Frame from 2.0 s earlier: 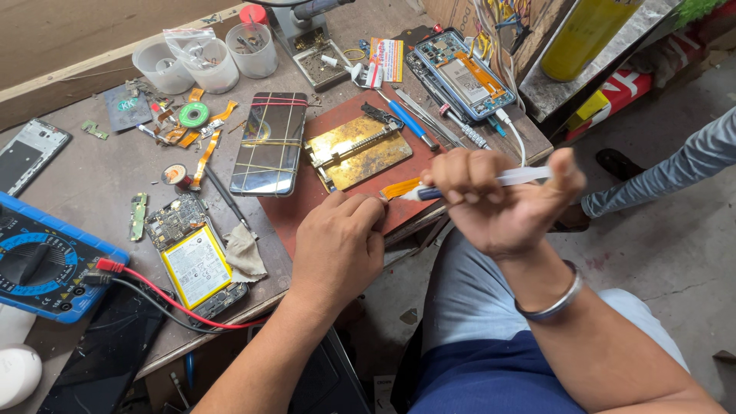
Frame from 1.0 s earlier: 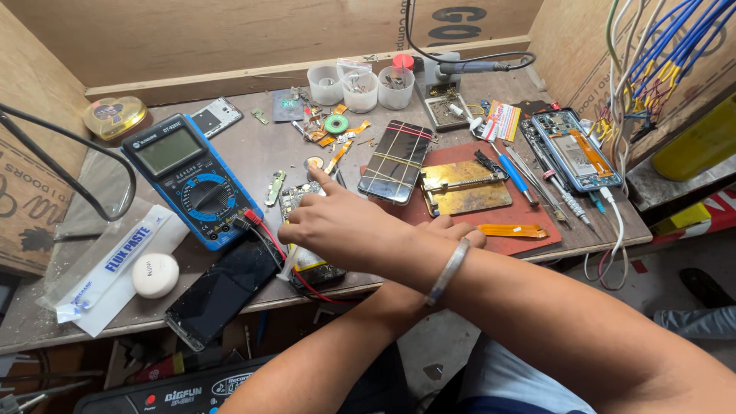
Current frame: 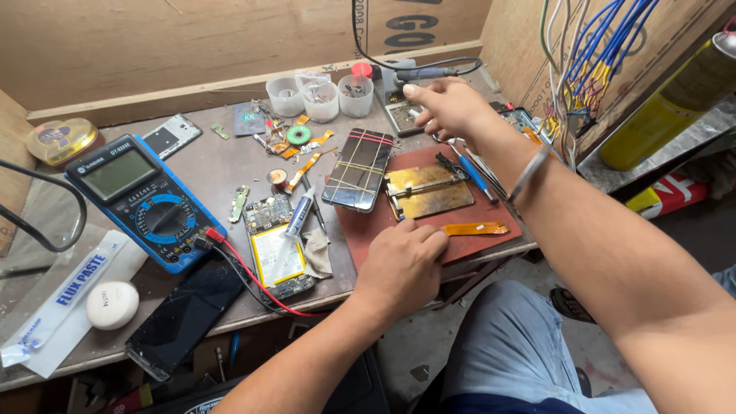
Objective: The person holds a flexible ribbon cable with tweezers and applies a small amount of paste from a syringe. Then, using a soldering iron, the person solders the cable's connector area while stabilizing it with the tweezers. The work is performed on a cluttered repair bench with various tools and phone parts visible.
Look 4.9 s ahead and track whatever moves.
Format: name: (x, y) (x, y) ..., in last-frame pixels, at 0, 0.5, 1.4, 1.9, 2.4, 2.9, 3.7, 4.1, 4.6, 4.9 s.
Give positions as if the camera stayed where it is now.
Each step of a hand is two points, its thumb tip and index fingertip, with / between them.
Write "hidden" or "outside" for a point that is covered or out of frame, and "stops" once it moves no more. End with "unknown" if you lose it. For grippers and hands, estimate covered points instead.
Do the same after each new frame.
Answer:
blue-grey soldering iron: (423, 72) (466, 97) (524, 207) (531, 201) (549, 202) (518, 198) (515, 198) (560, 180) (510, 246) (500, 255)
metal tweezers: (489, 175) (489, 175) (489, 175) (489, 175) (489, 175) (489, 175) (489, 175) (462, 185) (429, 197) (409, 199)
left hand: (432, 262)/(436, 252) (432, 262)/(434, 253) (425, 259)/(428, 251) (471, 282)/(480, 275) outside (497, 281)/(522, 275) (425, 235)/(432, 227) (427, 236)/(434, 227) (439, 229)/(435, 222) (420, 218)/(424, 211)
right hand: (407, 88)/(416, 105) (455, 95)/(441, 89) (507, 196)/(506, 178) (517, 185)/(521, 169) (520, 183)/(534, 168) (494, 187)/(503, 168) (503, 193)/(504, 172) (535, 167)/(550, 150) (457, 237)/(489, 215) (453, 250)/(481, 225)

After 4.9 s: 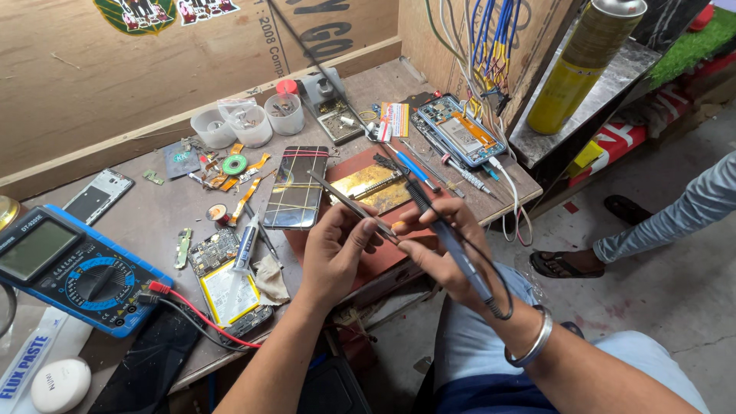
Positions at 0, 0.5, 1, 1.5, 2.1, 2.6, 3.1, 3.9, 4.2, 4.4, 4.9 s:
blue-grey soldering iron: (451, 241) (508, 224) (487, 234) (509, 234) (509, 224) (498, 223) (401, 118) (384, 94) (476, 205) (475, 242) (498, 236)
right hand: (409, 246)/(429, 215) (484, 204)/(460, 195) (441, 228)/(444, 216) (449, 227)/(458, 223) (452, 219)/(450, 216) (440, 229)/(438, 213) (365, 125)/(364, 108) (347, 107)/(351, 102) (433, 199)/(420, 181) (425, 232)/(424, 212) (444, 228)/(444, 219)

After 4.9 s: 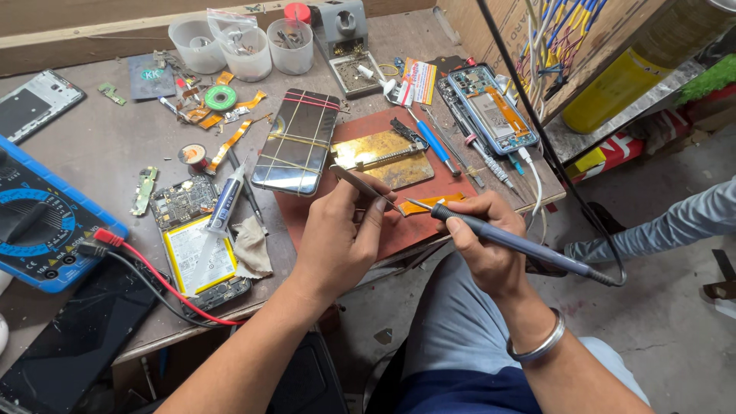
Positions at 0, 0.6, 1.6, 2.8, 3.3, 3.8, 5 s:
blue-grey soldering iron: (512, 240) (521, 238) (518, 239) (525, 228) (516, 221) stops
right hand: (454, 221)/(455, 211) (458, 219)/(459, 219) (453, 220)/(454, 217) (461, 208)/(460, 204) (454, 209)/(453, 207) (450, 209)/(450, 207) (448, 209)/(448, 206)

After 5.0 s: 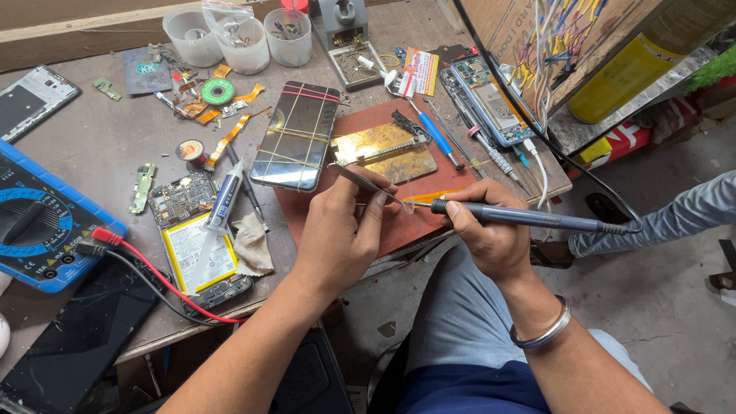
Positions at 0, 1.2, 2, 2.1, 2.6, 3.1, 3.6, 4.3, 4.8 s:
metal tweezers: (367, 184) (366, 183) (366, 183) (366, 183) (366, 183) (367, 184) (367, 184) (366, 185) (354, 174)
right hand: (452, 204)/(451, 201) (453, 205)/(452, 202) (456, 205)/(455, 202) (455, 205)/(454, 202) (458, 205)/(456, 202) (459, 206)/(456, 204) (459, 208)/(458, 205) (465, 210)/(463, 209) (461, 196)/(461, 177)

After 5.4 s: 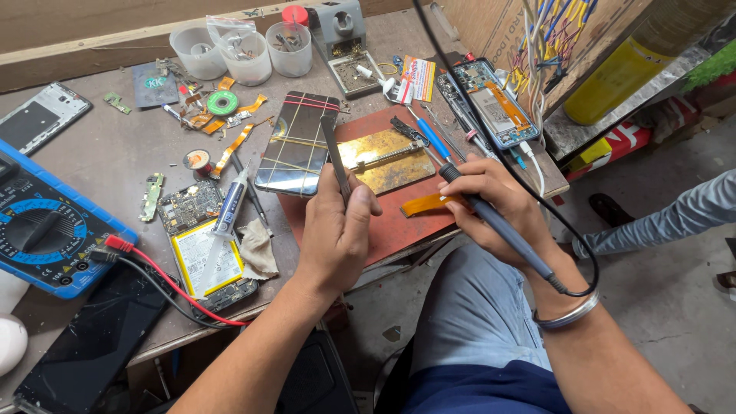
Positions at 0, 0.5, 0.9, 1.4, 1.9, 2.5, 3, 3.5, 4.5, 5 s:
blue-grey soldering iron: (495, 221) (506, 226) (497, 227) (512, 218) (477, 231) (446, 196) (504, 214) (490, 221) (487, 235) (476, 231)
metal tweezers: (338, 164) (351, 168) (347, 171) (330, 175) (322, 172) (286, 187) (347, 186) (373, 197) (373, 200) (368, 200)
orange flexible ribbon cable: (432, 202) (416, 220) (412, 222) (405, 201) (397, 189) (383, 216) (391, 214) (398, 216) (404, 214) (398, 220)
left hand: (364, 189)/(361, 185) (402, 210)/(363, 199) (396, 216)/(360, 200) (383, 210)/(346, 197) (382, 206)/(342, 190) (326, 188)/(316, 196) (372, 192)/(380, 184) (395, 203)/(395, 198) (395, 207)/(397, 200) (391, 206)/(391, 199)
right hand: (452, 206)/(449, 188) (446, 215)/(445, 202) (442, 213)/(436, 208) (452, 204)/(461, 175) (408, 203)/(435, 160) (396, 214)/(390, 181) (456, 187)/(454, 174) (446, 194)/(441, 183) (447, 205)/(440, 182) (431, 206)/(424, 183)

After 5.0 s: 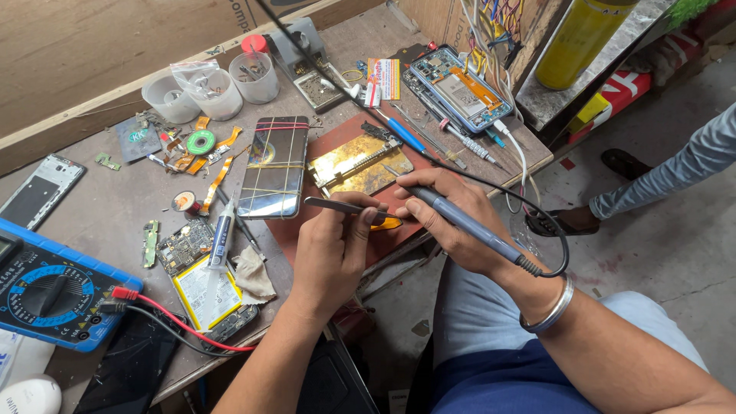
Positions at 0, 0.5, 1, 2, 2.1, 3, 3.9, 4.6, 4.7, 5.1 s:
blue-grey soldering iron: (462, 220) (507, 230) (517, 232) (511, 230) (511, 230) (512, 234) (510, 235) (508, 232) stops
right hand: (414, 202)/(404, 181) (445, 217)/(434, 197) (433, 226)/(442, 212) (434, 227)/(440, 218) (434, 227)/(440, 218) (435, 227)/(441, 220) (432, 227)/(439, 219) (429, 224)/(437, 217) stops

